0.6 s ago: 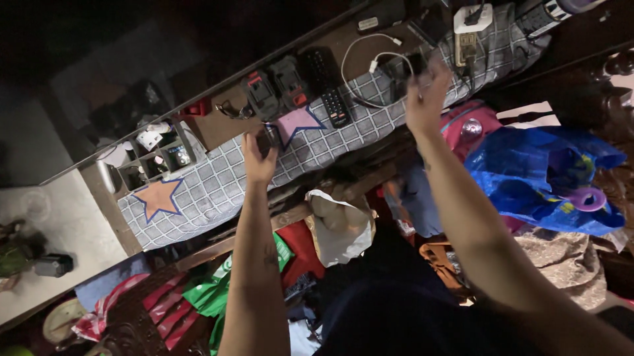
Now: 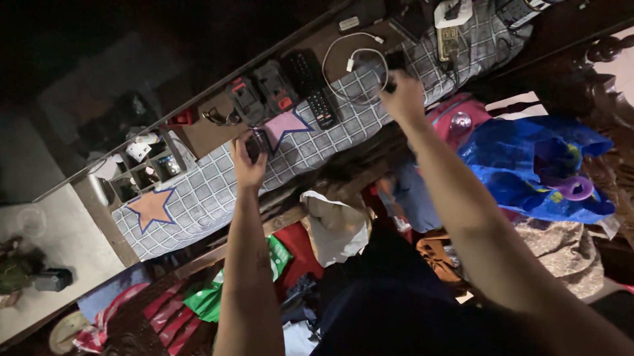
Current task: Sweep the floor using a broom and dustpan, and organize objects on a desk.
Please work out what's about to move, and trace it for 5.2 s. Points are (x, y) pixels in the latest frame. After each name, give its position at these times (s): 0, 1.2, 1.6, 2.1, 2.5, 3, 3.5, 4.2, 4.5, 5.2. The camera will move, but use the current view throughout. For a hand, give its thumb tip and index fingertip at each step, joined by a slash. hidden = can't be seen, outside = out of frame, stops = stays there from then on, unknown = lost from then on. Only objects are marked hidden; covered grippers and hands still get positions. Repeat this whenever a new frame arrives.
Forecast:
small black adapter: (393, 71) (396, 66) hidden hidden hidden (399, 66) (410, 67) hidden hidden hidden
left hand: (264, 151)/(251, 133) (266, 152)/(252, 134) (262, 154)/(251, 133) (262, 156)/(251, 134) (263, 156)/(250, 136) (263, 156)/(250, 136) (264, 158)/(251, 137) (200, 280)/(178, 277) (218, 323)/(194, 328) outside
right hand: (376, 87)/(386, 75) (391, 22)/outside (337, 33)/outside (348, 39)/outside (367, 35)/(387, 6) (389, 76)/(406, 53) (404, 78)/(417, 54) (298, 173)/(296, 165) (267, 195)/(260, 189) (253, 335)/(240, 337)

